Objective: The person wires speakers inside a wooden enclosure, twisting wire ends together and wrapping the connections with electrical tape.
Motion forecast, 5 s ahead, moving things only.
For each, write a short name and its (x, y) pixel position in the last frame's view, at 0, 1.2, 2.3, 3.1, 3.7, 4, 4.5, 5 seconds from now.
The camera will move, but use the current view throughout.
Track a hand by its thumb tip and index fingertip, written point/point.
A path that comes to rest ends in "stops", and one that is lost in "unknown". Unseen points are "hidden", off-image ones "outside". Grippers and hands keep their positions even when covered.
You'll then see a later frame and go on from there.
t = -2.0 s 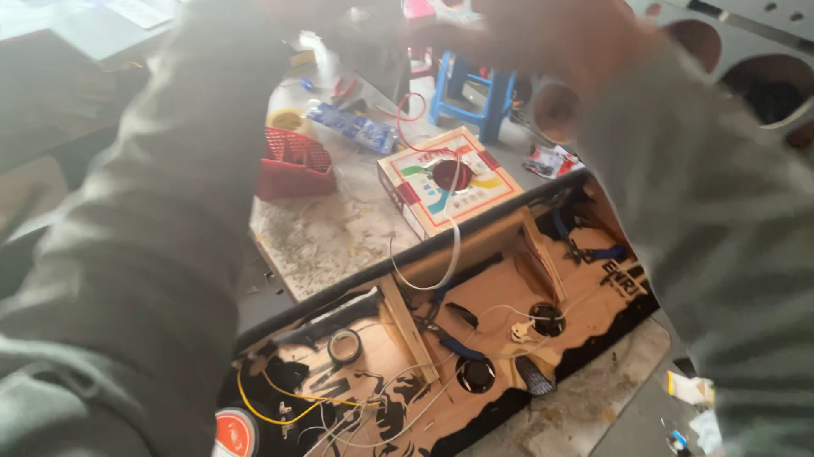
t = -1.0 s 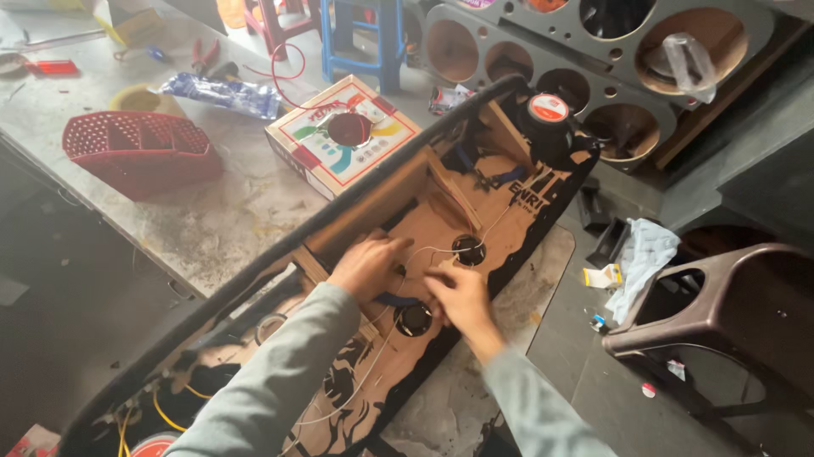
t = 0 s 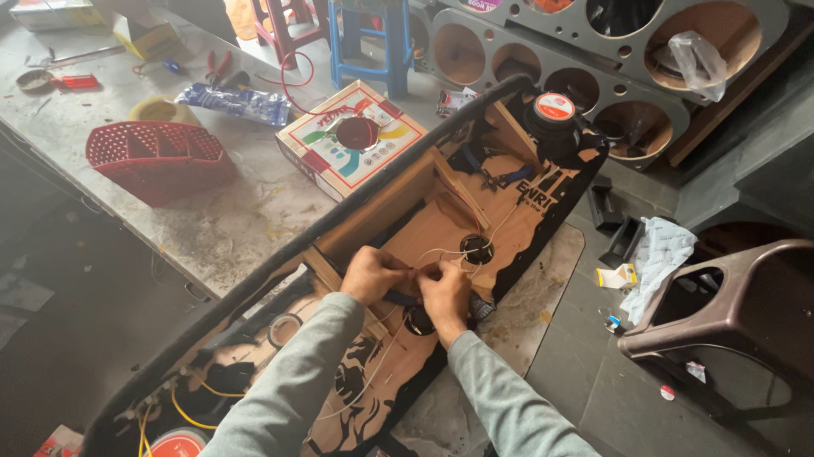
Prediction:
left hand: (410, 275)/(407, 274) (418, 273)/(406, 269) (406, 267)/(401, 263) (418, 274)/(409, 269) (402, 263)/(404, 260) (417, 270)/(406, 267) (409, 263)/(404, 260) (412, 272)/(393, 256)

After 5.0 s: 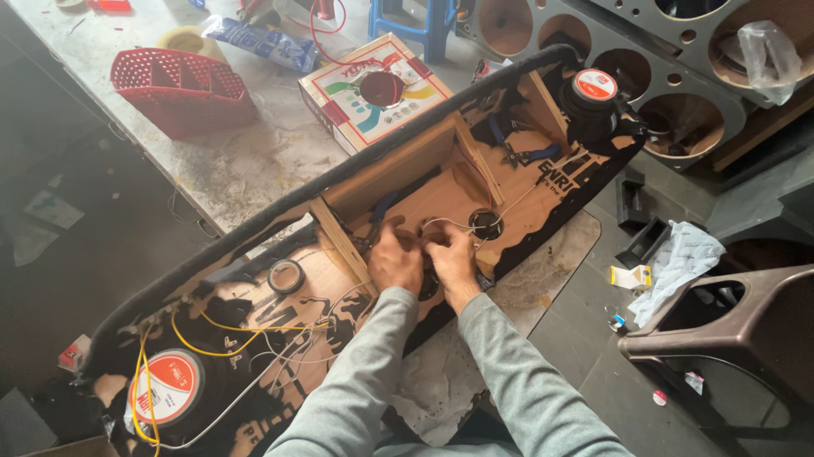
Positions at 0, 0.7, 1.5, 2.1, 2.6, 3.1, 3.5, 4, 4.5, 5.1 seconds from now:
left hand: (417, 239)/(401, 221) (418, 240)/(394, 216) (417, 240)/(417, 236) (410, 248)/(397, 222) (421, 243)/(417, 235) (422, 237)/(417, 232) (415, 235)/(413, 225) (417, 238)/(415, 229) (419, 233)/(417, 232) (416, 242)/(407, 221)
right hand: (426, 243)/(425, 230) (433, 236)/(428, 233) (446, 248)/(437, 220) (412, 241)/(419, 237) (433, 233)/(427, 233) (432, 226)/(427, 224) (429, 239)/(424, 232) (429, 229)/(426, 231) (436, 229)/(432, 221) (420, 232)/(432, 230)

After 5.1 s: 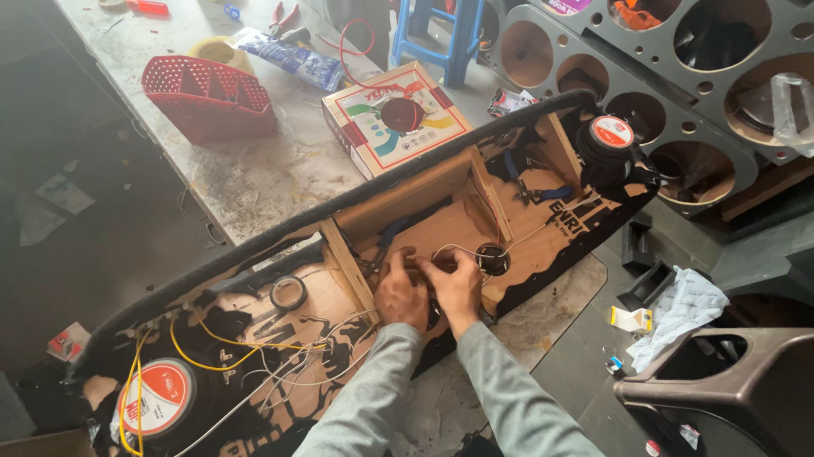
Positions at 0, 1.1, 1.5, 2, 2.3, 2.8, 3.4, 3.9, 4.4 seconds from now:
roll of black electrical tape: (289, 293) (289, 293) (289, 293) (289, 293) (301, 295) (320, 297) (421, 368) (427, 382) (428, 383)
left hand: (418, 272)/(411, 250) (427, 265)/(423, 262) (427, 262)/(419, 255) (412, 263)/(410, 260) (323, 298)/(326, 270) (337, 310)/(328, 305) (422, 386)/(419, 379) (424, 379)/(414, 383) (428, 371)/(420, 377)
right hand: (424, 261)/(435, 260) (440, 262)/(431, 256) (454, 277)/(445, 269) (541, 323)/(533, 318) (545, 314)/(538, 310) (476, 321)/(463, 311) (442, 368)/(415, 350) (439, 377)/(442, 367) (454, 373)/(443, 361)

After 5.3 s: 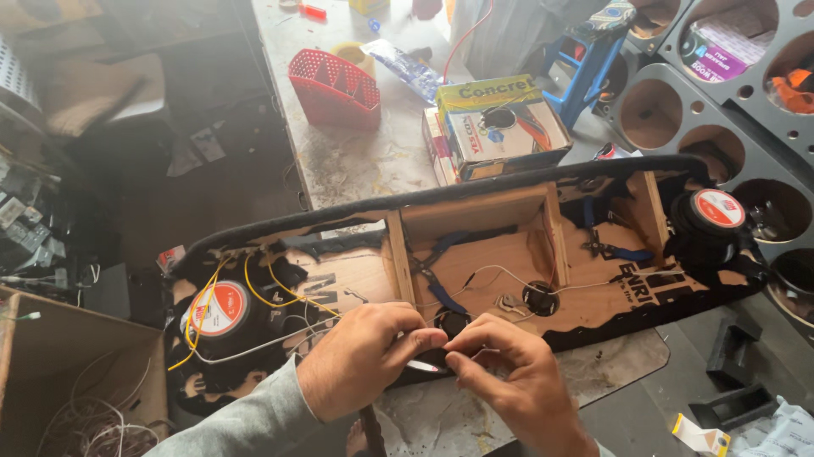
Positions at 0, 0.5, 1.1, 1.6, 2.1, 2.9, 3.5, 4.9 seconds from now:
roll of black electrical tape: (430, 358) (451, 349) (489, 340) (521, 299) (458, 263) (442, 355) (329, 234) (342, 265)
strip of black electrical tape: hidden hidden (515, 390) hidden hidden hidden (522, 321) (485, 362)
left hand: (435, 339)/(425, 345) (452, 375)/(452, 359) (487, 370)/(466, 352) (536, 354)/(485, 320) (458, 292)/(430, 263) (429, 371)/(418, 350) (344, 234)/(331, 230) (477, 353)/(485, 340)
right hand: (454, 362)/(450, 353) (466, 380)/(474, 377) (541, 427)/(534, 430) (565, 328)/(537, 271) (465, 283)/(455, 251) (482, 375)/(473, 351) (524, 344)/(533, 284) (487, 369)/(482, 360)

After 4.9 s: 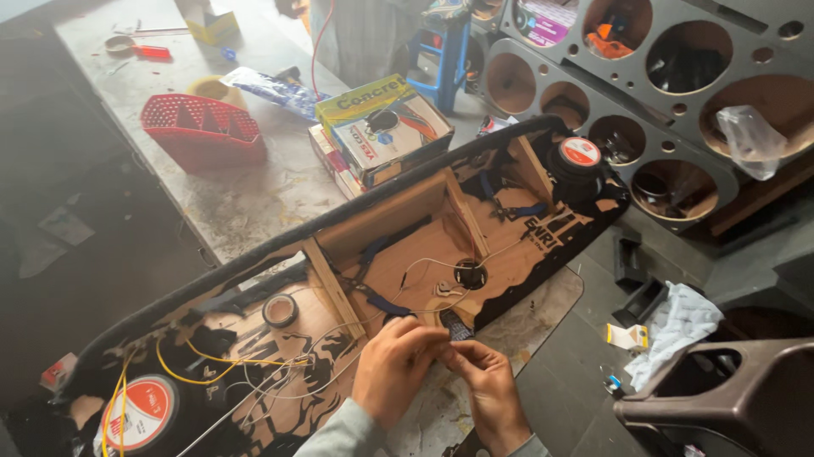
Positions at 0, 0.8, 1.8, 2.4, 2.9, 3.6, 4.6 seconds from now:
thin white speaker wire: (438, 261) (441, 240) (424, 239) (429, 243) (428, 246) (429, 246) (433, 241)
strip of black electrical tape: (446, 347) (433, 308) (406, 261) (401, 253) (405, 291) (407, 290) (406, 284)
left hand: (436, 343)/(439, 328) (413, 262)/(414, 260) (395, 282)/(402, 277) (396, 284)/(396, 278) (391, 285)/(396, 281) (395, 286)/(399, 283) (398, 290)/(401, 282)
right hand: (450, 352)/(443, 346) (436, 316)/(433, 314) (407, 264)/(411, 266) (406, 259)/(403, 261) (406, 294)/(416, 295) (403, 293)/(414, 293) (407, 291)/(410, 285)

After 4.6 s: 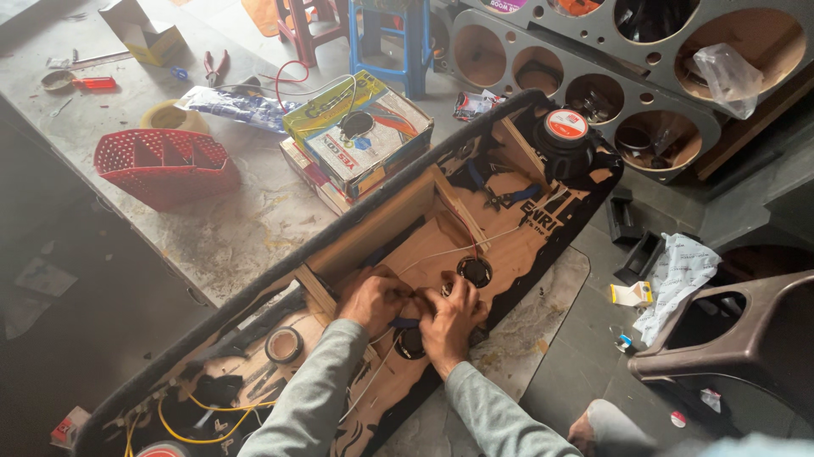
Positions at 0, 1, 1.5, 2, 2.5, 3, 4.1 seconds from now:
left hand: (406, 303)/(407, 293) (410, 297)/(404, 294) (404, 299)/(393, 284) (395, 297)/(401, 276) (408, 303)/(406, 291) (418, 298)/(407, 294) (398, 303)/(386, 271)
right hand: (415, 301)/(417, 294) (425, 313)/(424, 305) (403, 288)/(416, 297) (422, 297)/(410, 295) (420, 298)/(418, 294) (425, 293)/(422, 288) (405, 292)/(411, 292)

